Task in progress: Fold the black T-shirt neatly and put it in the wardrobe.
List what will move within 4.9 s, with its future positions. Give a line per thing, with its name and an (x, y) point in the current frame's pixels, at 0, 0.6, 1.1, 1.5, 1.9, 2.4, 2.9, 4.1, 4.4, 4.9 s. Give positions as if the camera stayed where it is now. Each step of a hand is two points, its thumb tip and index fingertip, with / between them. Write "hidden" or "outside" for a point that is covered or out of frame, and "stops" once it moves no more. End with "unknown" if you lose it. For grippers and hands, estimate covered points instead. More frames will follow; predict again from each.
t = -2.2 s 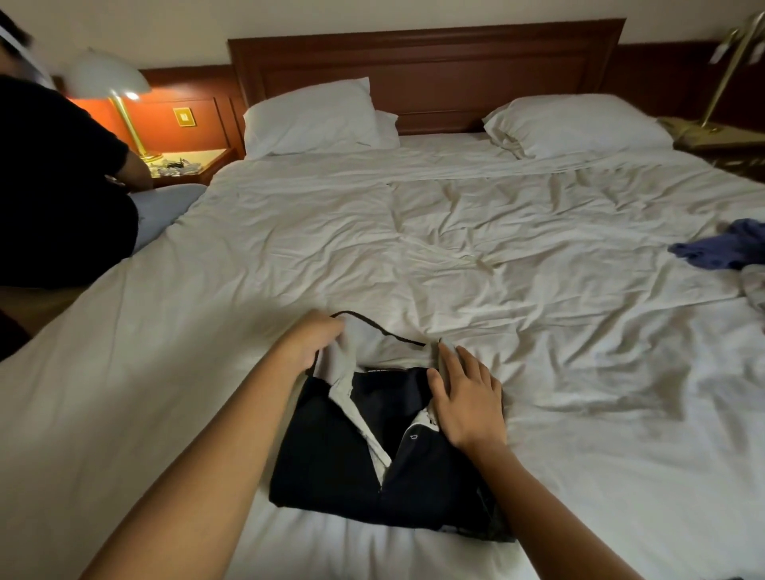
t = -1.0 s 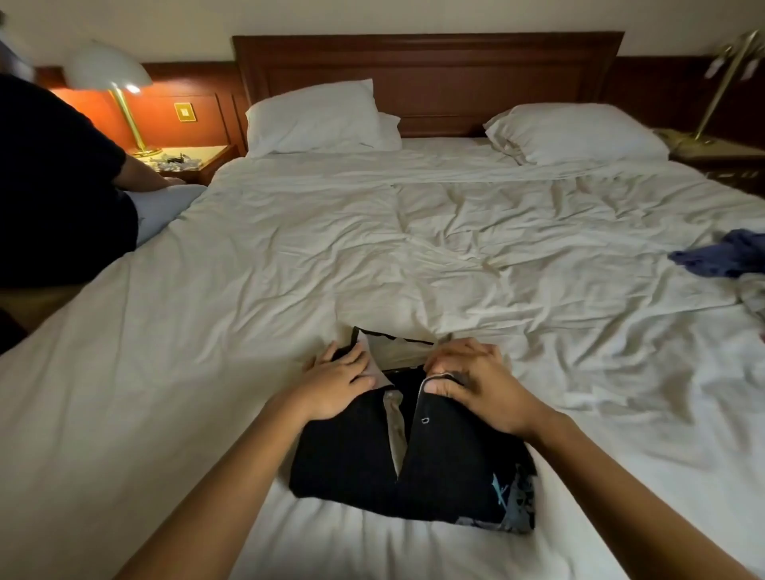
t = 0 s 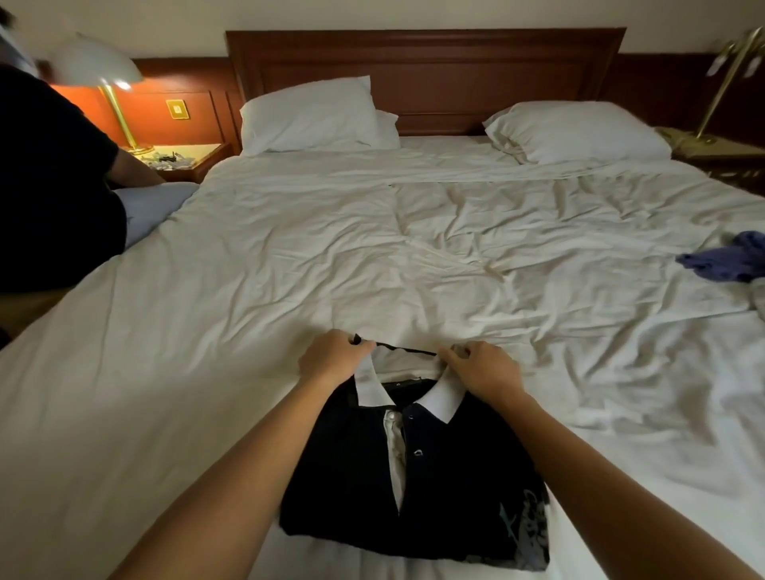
black polo shirt with grey collar: (409, 460) (406, 466) (404, 468) (407, 468) (407, 459) (407, 455) (404, 431) hidden hidden hidden
left hand: (372, 339)/(349, 359) (370, 313)/(358, 332) (368, 321)/(355, 338) (361, 349)/(353, 351) (383, 350)/(364, 345) (378, 352)/(366, 354) (357, 267)/(329, 302) unknown
right hand: (442, 352)/(455, 371) (456, 328)/(445, 331) (441, 334)/(446, 345) (444, 335)/(452, 343) (445, 344)/(455, 341) (442, 353)/(464, 366) (449, 262)/(478, 286) unknown

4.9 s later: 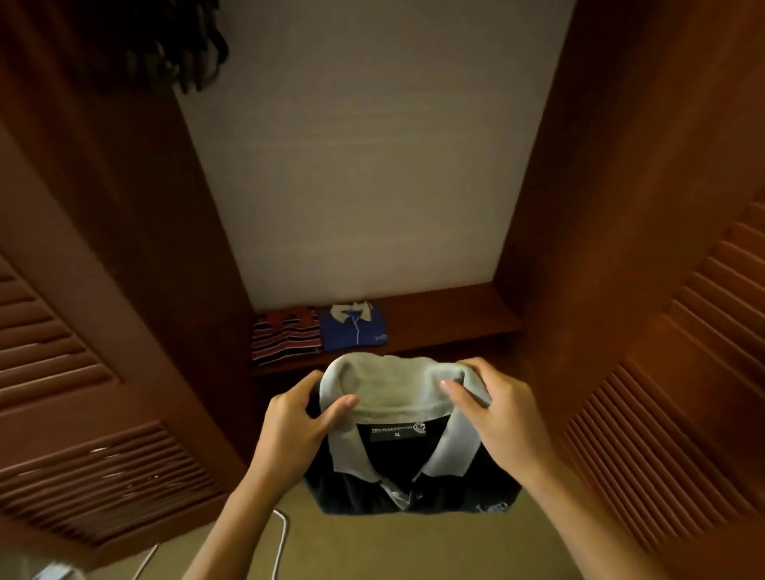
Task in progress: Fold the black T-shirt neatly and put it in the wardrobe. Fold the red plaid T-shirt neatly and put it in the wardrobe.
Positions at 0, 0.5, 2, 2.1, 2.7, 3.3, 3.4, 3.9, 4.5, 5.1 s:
black polo shirt with grey collar: (409, 445) (378, 365) (361, 364) (361, 363) (358, 357) (357, 360) (357, 360) (357, 360) hidden hidden
left hand: (353, 395)/(342, 393) (342, 290)/(336, 288) (337, 312)/(330, 309) (338, 312)/(329, 309) (337, 310)/(331, 305) (348, 317)/(346, 323) (346, 303)/(344, 306) (290, 271)/(291, 271) outside unknown
right hand: (444, 385)/(447, 378) (387, 284)/(390, 287) (367, 307)/(371, 305) (367, 310)/(373, 303) (370, 312)/(373, 302) (366, 316)/(365, 320) (365, 301)/(363, 305) (333, 238)/(328, 244) outside unknown

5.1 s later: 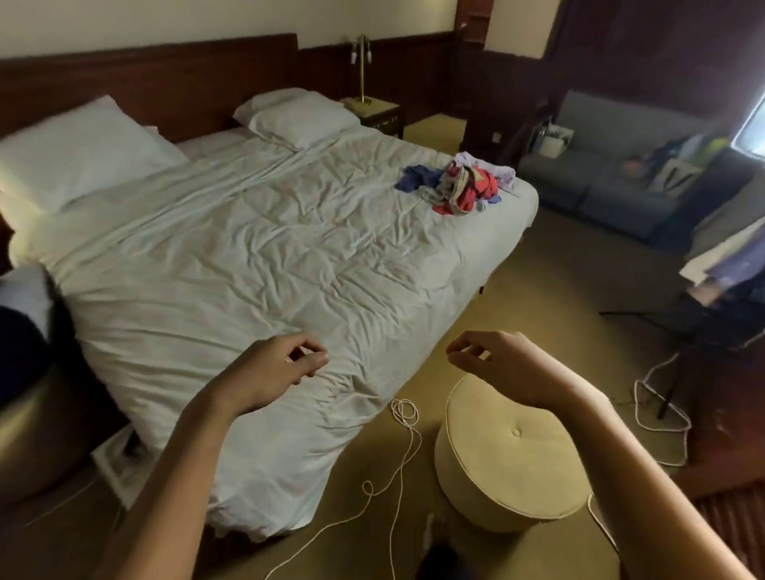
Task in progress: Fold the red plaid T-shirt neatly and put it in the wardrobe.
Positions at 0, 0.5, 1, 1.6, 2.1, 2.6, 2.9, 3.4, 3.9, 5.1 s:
red polo shirt with plaid collar: (470, 188) (470, 188) (470, 188) (470, 188) (468, 172) (399, 133) (327, 143) (328, 261) (336, 258) (412, 245)
left hand: (326, 355)/(327, 357) (370, 235)/(371, 239) (391, 161)/(391, 168) (455, 179)/(449, 185) (444, 173)/(442, 176) (361, 110)/(357, 109) (282, 97)/(280, 100) (317, 276)/(304, 262) (317, 255)/(314, 253) (381, 213)/(369, 218)
right hand: (449, 354)/(445, 354) (445, 228)/(441, 233) (440, 165)/(438, 169) (480, 168)/(480, 168) (472, 163)/(475, 162) (395, 94)/(401, 100) (337, 83)/(333, 94) (354, 236)/(349, 227) (344, 239)/(346, 241) (415, 205)/(403, 191)

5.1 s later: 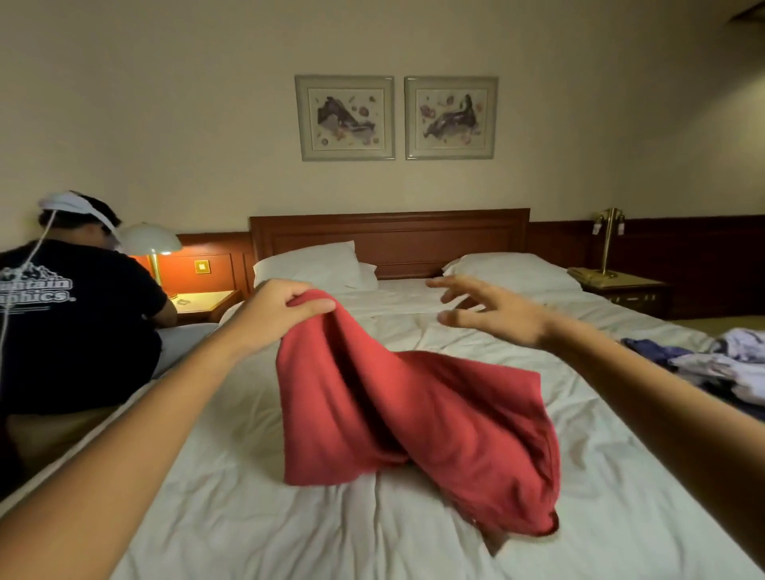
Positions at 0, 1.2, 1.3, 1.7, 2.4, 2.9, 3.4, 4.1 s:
red polo shirt with plaid collar: (412, 413) (410, 347) (403, 326) (399, 392) (396, 308) (398, 405) (411, 437) (399, 432)
left hand: (333, 302)/(328, 313) (294, 256)/(264, 265) (279, 221)/(271, 228) (313, 314)/(313, 314) (312, 323)/(300, 320) (297, 478)/(290, 463) (294, 470)/(280, 474) (283, 438)/(255, 423)
right hand: (441, 319)/(428, 290) (485, 280)/(491, 256) (485, 261)/(488, 239) (498, 353)/(511, 340) (471, 310)/(472, 307) (497, 487)/(518, 474) (491, 493)/(495, 493) (387, 442)/(379, 439)

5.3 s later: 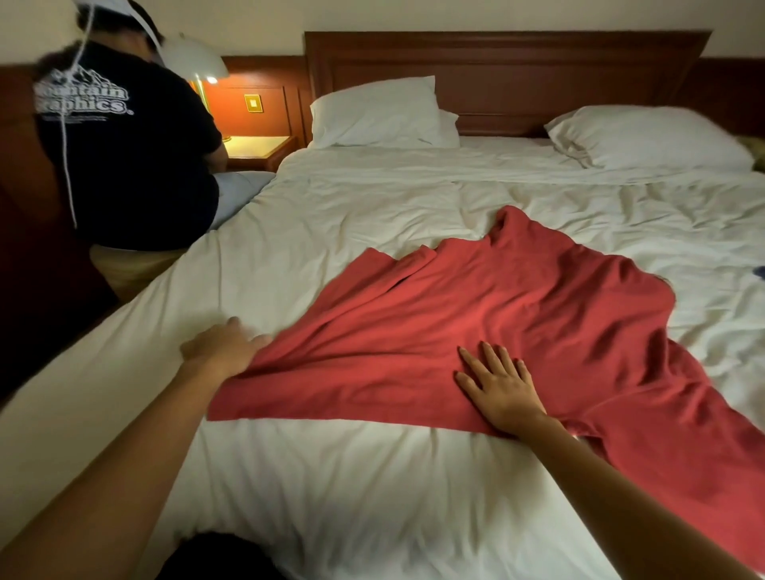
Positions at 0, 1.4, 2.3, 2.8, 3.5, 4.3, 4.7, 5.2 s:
red polo shirt with plaid collar: (502, 335) (441, 325) (453, 324) (467, 332) (482, 343) (504, 332) (505, 330) (498, 328)
left hand: (270, 334)/(233, 332) (339, 252)/(317, 240) (317, 310)/(305, 283) (293, 367)/(287, 327) (356, 360)/(355, 330) (516, 308)/(502, 282) (515, 305)/(502, 280) (513, 300)/(499, 275)
right hand: (459, 375)/(463, 344) (425, 298)/(431, 276) (426, 323)/(435, 295) (434, 375)/(438, 343) (594, 378)/(593, 355) (641, 276)/(651, 279) (672, 316)/(684, 324) (605, 270)/(613, 275)

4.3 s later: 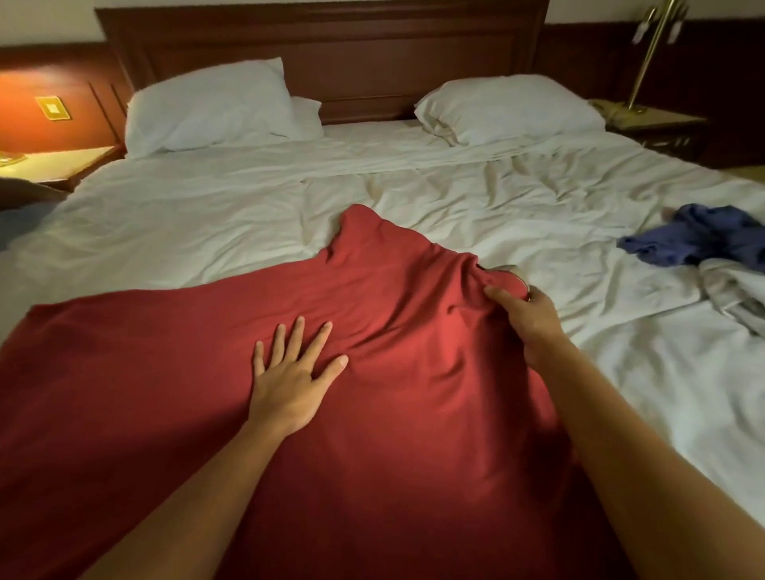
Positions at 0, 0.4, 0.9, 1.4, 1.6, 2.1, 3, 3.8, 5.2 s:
red polo shirt with plaid collar: (335, 395) (340, 389) (339, 380) (335, 371) (336, 363) (336, 362) (282, 431) (229, 494) (269, 364)
left hand: (341, 359)/(325, 321) (340, 355)/(326, 318) (339, 347)/(323, 310) (338, 330)/(323, 295) (336, 323)/(323, 291) (334, 309)/(321, 284) (158, 519)/(166, 448) outside (22, 437)/(9, 430)
right hand: (488, 285)/(504, 283) (534, 328)/(550, 334) (454, 278)/(467, 282) (450, 250)/(462, 273) (455, 236)/(465, 238) (481, 264)/(494, 274) (564, 421)/(577, 384) outside/(387, 565) (398, 360)/(401, 317)

